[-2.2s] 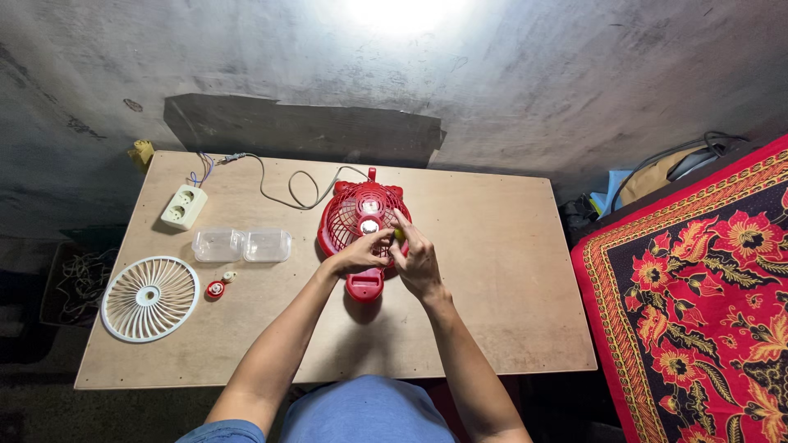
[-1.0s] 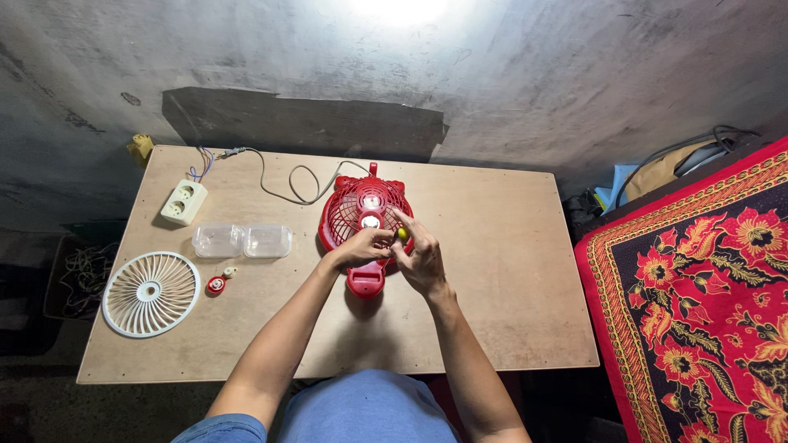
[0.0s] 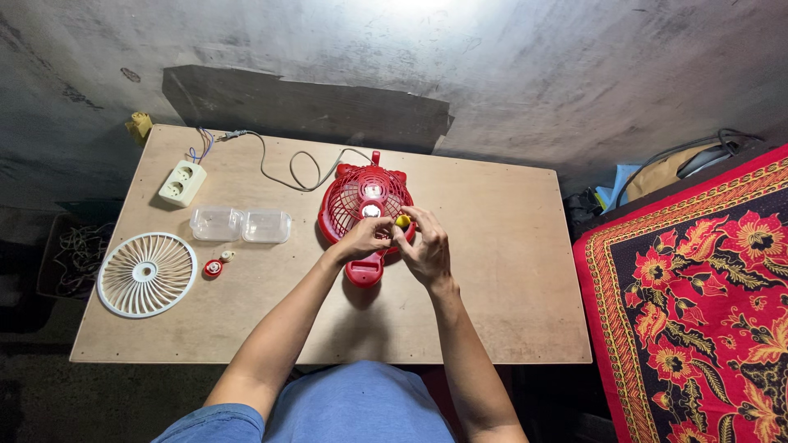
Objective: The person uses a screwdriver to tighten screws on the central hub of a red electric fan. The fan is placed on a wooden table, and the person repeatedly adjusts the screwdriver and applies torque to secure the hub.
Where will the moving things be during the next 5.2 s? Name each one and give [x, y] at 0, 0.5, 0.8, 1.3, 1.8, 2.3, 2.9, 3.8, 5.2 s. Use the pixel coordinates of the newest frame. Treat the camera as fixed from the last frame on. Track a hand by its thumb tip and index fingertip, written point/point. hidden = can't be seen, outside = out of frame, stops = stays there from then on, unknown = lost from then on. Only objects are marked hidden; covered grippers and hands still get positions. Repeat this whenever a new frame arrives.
left hand: [393, 243]/[398, 235] [396, 252]/[405, 218] [389, 246]/[401, 238] [396, 244]/[390, 230] [386, 246]/[404, 221] [390, 243]/[396, 228] [389, 251]/[408, 221] [396, 246]/[398, 220] [392, 250]/[403, 216]
right hand: [397, 228]/[404, 208] [397, 229]/[400, 212] [391, 238]/[388, 211] [391, 225]/[410, 221] [390, 238]/[386, 226] [391, 229]/[403, 214] [394, 239]/[392, 222] [395, 230]/[401, 219] [393, 234]/[393, 214]

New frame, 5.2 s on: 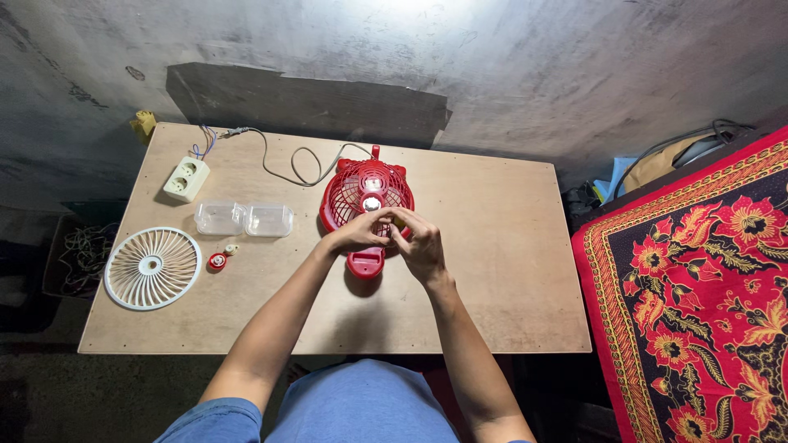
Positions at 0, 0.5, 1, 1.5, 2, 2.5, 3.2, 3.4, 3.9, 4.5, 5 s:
left hand: [391, 245]/[402, 211] [392, 234]/[392, 217] [391, 248]/[402, 216] [394, 237]/[396, 219] [401, 245]/[396, 213] [390, 236]/[400, 226] [393, 244]/[401, 207] [391, 235]/[404, 221] [393, 234]/[392, 216] [392, 240]/[402, 224] [396, 235]/[390, 220]
right hand: [392, 228]/[393, 208] [390, 224]/[405, 209] [391, 232]/[390, 211] [393, 229]/[399, 206] [391, 225]/[397, 211] [396, 236]/[392, 209] [399, 225]/[395, 204] [396, 228]/[390, 209] [390, 221]/[410, 214] [399, 230]/[389, 213] [392, 220]/[407, 219]

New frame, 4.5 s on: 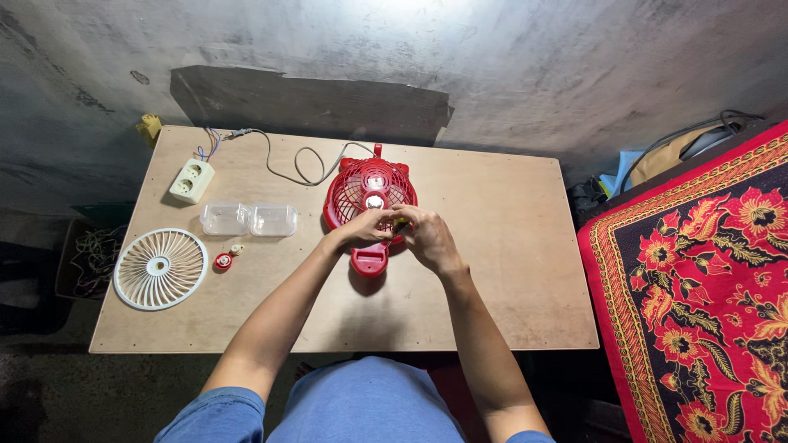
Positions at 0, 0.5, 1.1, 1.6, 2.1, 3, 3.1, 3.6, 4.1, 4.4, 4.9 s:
yellow and black screwdriver: [400, 223] [403, 216] [400, 222] [401, 216] [398, 223] [406, 223] [408, 223] [424, 213] [425, 193] [427, 184] [409, 155]
left hand: [393, 237]/[404, 220] [397, 232]/[391, 217] [393, 234]/[402, 222] [399, 230]/[389, 219] [391, 239]/[401, 229] [401, 251]/[398, 220] [394, 254]/[393, 221] [400, 242]/[408, 229] [404, 234]/[407, 225] [405, 227]/[402, 208] [287, 204]/[319, 198]
right hand: [400, 227]/[390, 210] [392, 217]/[408, 216] [393, 226]/[385, 205] [394, 215]/[407, 208] [394, 231]/[389, 211] [401, 229]/[409, 209] [404, 226]/[411, 204] [428, 206]/[437, 187] [417, 198]/[440, 172] [426, 183]/[442, 165] [429, 145]/[436, 133]

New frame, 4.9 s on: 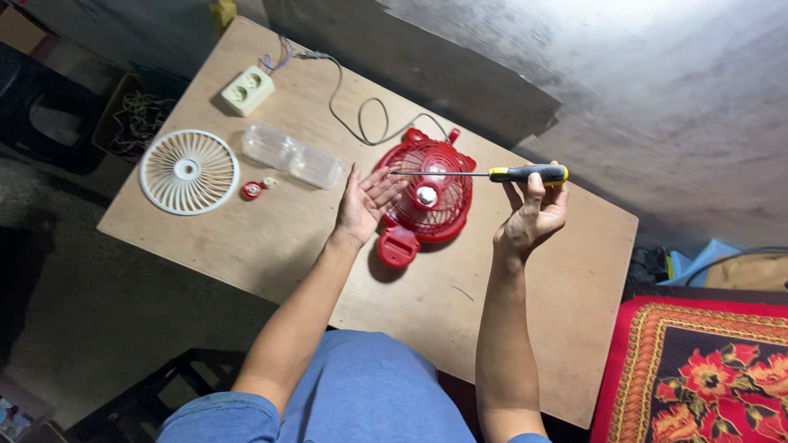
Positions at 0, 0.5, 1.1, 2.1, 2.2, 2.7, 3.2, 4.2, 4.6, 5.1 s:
yellow and black screwdriver: [507, 175] [432, 152] [402, 141] [529, 209] [537, 216] [506, 228] [489, 225] [471, 208] [472, 215] [471, 207]
left hand: [354, 165]/[388, 168] [332, 155]/[340, 153] [324, 171]/[326, 165] [469, 214]/[479, 203] [479, 226]/[490, 206] [460, 213]/[468, 190] [458, 213]/[467, 190] [450, 226]/[456, 223] [465, 235]/[479, 216] [464, 222]/[464, 212]
right hand: [537, 176]/[551, 163] [455, 150]/[476, 139] [415, 139]/[445, 129] [537, 201]/[566, 193] [542, 211]/[569, 200] [497, 225]/[515, 213] [471, 226]/[488, 210] [468, 210]/[483, 219] [479, 223]/[470, 215] [466, 207]/[489, 217]

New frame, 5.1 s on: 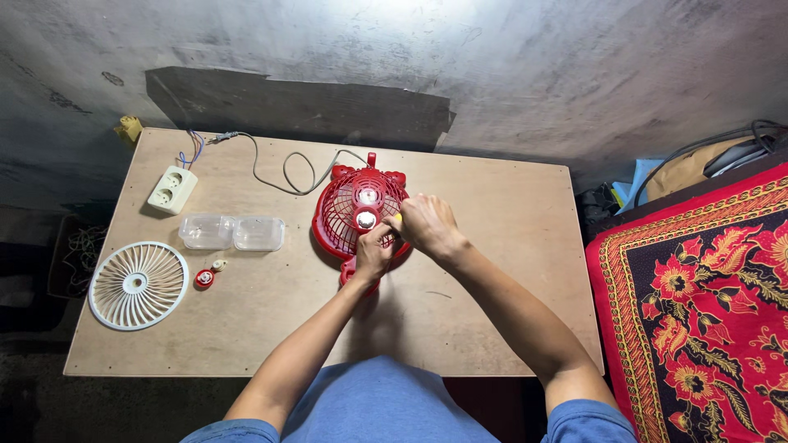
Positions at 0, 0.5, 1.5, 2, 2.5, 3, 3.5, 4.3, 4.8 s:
left hand: [400, 235]/[397, 226] [395, 242]/[407, 221] [397, 241]/[405, 211] [398, 228]/[398, 213] [397, 242]/[400, 200] [394, 228]/[400, 220] [398, 238]/[398, 204] [398, 231]/[395, 213] [392, 233]/[399, 225]
right hand: [388, 220]/[412, 221] [404, 223]/[404, 225] [405, 219]/[399, 215] [393, 207]/[406, 184] [401, 216]/[398, 213] [389, 216]/[394, 182] [401, 220]/[401, 217] [387, 205]/[411, 205] [404, 225]/[390, 220]

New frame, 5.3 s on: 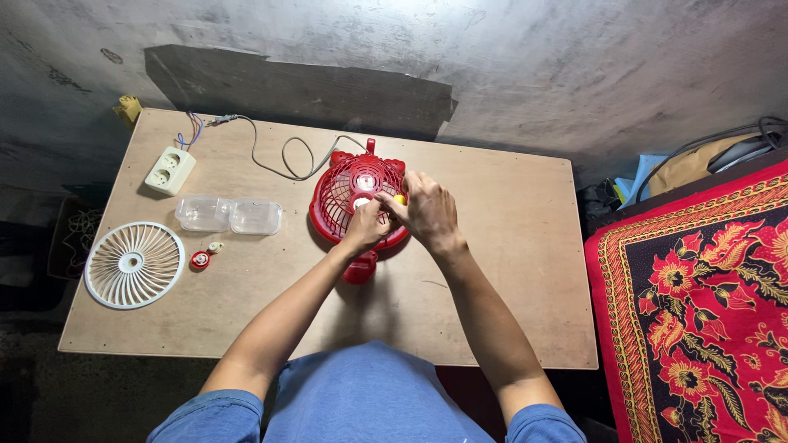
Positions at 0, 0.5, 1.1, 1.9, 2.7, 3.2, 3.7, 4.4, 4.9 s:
left hand: [398, 218]/[390, 204] [393, 229]/[403, 196] [400, 221]/[397, 203] [398, 221]/[405, 212] [386, 223]/[402, 195] [397, 218]/[393, 199] [392, 226]/[402, 192] [399, 220]/[396, 200] [387, 218]/[402, 196]
right hand: [381, 199]/[407, 193] [394, 210]/[394, 202] [385, 200]/[412, 197] [389, 212]/[388, 184] [394, 213]/[384, 200] [387, 199]/[405, 189] [393, 212]/[389, 189] [390, 200]/[405, 192] [394, 215]/[388, 196]

